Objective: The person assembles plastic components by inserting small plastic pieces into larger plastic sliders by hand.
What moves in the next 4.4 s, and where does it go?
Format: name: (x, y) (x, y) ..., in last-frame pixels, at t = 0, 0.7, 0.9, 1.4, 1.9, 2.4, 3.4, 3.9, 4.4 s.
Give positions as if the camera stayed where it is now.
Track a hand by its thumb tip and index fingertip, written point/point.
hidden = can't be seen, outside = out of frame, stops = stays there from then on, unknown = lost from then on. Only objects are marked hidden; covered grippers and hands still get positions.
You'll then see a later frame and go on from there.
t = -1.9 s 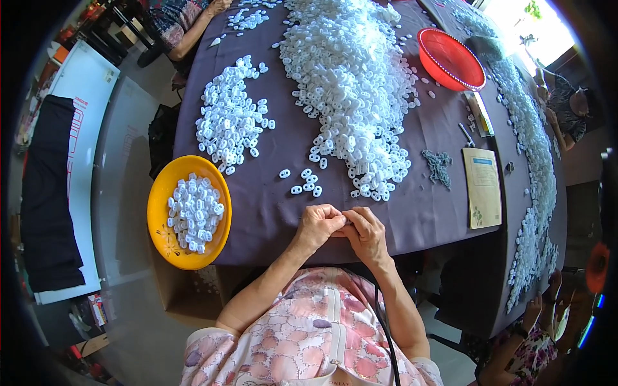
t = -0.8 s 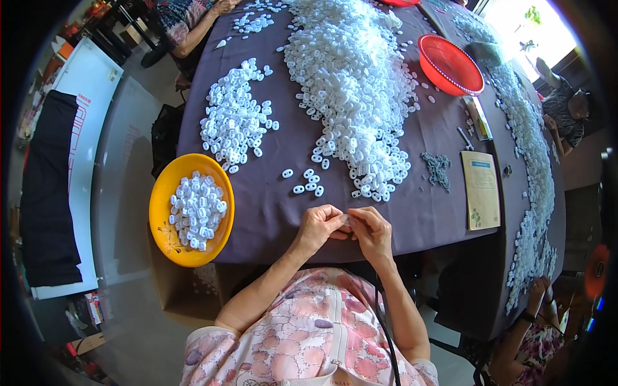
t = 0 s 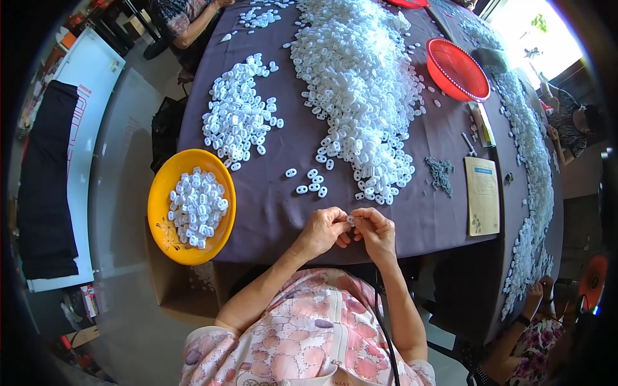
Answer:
right hand: (354, 219)/(353, 215) (355, 217)/(353, 214) (354, 219)/(352, 215) (349, 229)/(354, 214) (345, 229)/(351, 213) stops

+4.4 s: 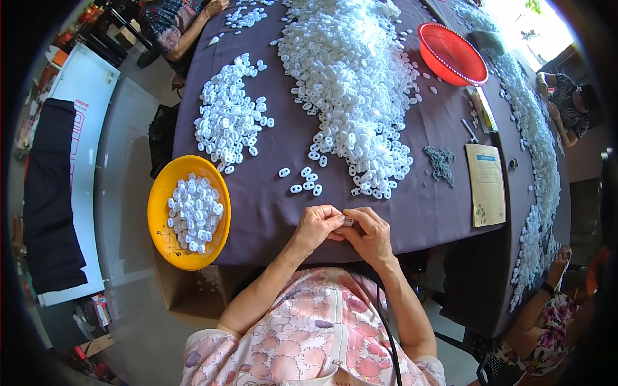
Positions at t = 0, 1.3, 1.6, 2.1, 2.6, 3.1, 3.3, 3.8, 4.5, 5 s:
white oval two-hole plastic slider: (348, 221) (209, 215) hidden hidden hidden hidden hidden hidden hidden hidden
left hand: (344, 214)/(346, 220) (204, 215)/(206, 219) (204, 200)/(203, 204) (333, 164)/(333, 158) (335, 169)/(335, 159) (334, 167)/(331, 160) (335, 166)/(333, 163) (332, 207)/(333, 204) (333, 211)/(336, 213) (322, 211)/(323, 214)
right hand: (342, 228)/(347, 214) (435, 183)/(436, 183) (433, 185)/(434, 184) (430, 188)/(431, 188) (429, 186)/(430, 187) (429, 186)/(430, 186) (428, 187)/(430, 186) (401, 194)/(399, 192) (344, 212)/(342, 208) (348, 208)/(348, 205)

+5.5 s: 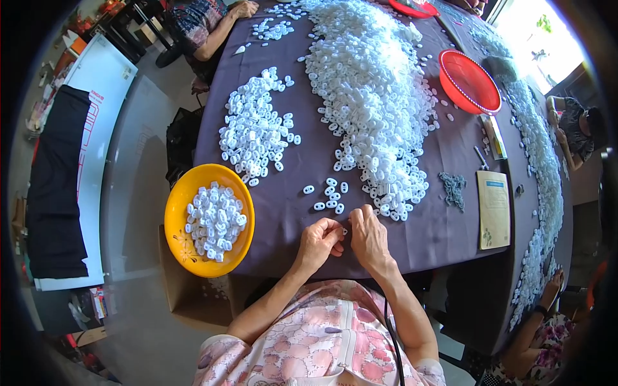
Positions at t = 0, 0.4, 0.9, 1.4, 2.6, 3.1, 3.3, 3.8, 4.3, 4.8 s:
white oval two-hole plastic slider: (344, 187) (344, 187) (344, 187) (344, 187) (344, 187) (344, 187) (344, 187) (351, 201) (358, 215) (357, 215)
right hand: (354, 224)/(355, 218) (362, 220)/(361, 220) (352, 226)/(353, 221) (350, 228)/(350, 224) (353, 231)/(351, 225) (354, 227)/(349, 224) (355, 196)/(353, 190) (345, 190)/(349, 188) (361, 214)/(357, 209) (362, 216)/(357, 208)

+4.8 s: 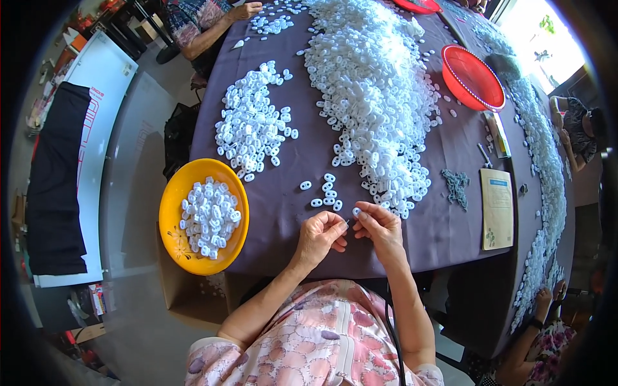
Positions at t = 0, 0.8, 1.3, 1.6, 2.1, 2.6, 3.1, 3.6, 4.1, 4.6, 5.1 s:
white oval two-hole plastic slider: (356, 212) (351, 218) (353, 218) (352, 217) (350, 219) (350, 220) (351, 227) (350, 228) (351, 229) (353, 230) hidden
right hand: (361, 213)/(356, 205) (355, 217)/(352, 210) (356, 218)/(353, 211) (356, 217)/(352, 211) (354, 219)/(352, 213) (349, 228)/(350, 215) (345, 231)/(347, 215) (345, 232)/(347, 217) stops

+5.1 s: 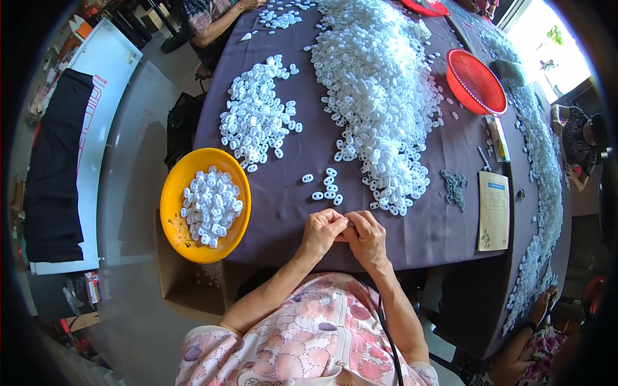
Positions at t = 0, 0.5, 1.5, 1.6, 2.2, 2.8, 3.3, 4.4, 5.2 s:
small white plastic insert: hidden hidden hidden hidden hidden (363, 188) hidden (355, 226) hidden
left hand: (346, 218)/(347, 223) (344, 214)/(346, 220) (234, 206)/(233, 207) (230, 206)/(228, 207) (363, 190)/(363, 186) (363, 189)/(359, 187) (350, 219)/(353, 215) (354, 222)/(356, 224) (355, 224)/(356, 225)
right hand: (347, 225)/(349, 215) (347, 224)/(348, 214) (442, 196)/(444, 196) (442, 196)/(444, 197) (437, 204)/(437, 205) (435, 207)/(436, 203) (356, 225)/(356, 223) (362, 225)/(359, 220) (363, 224)/(360, 221)

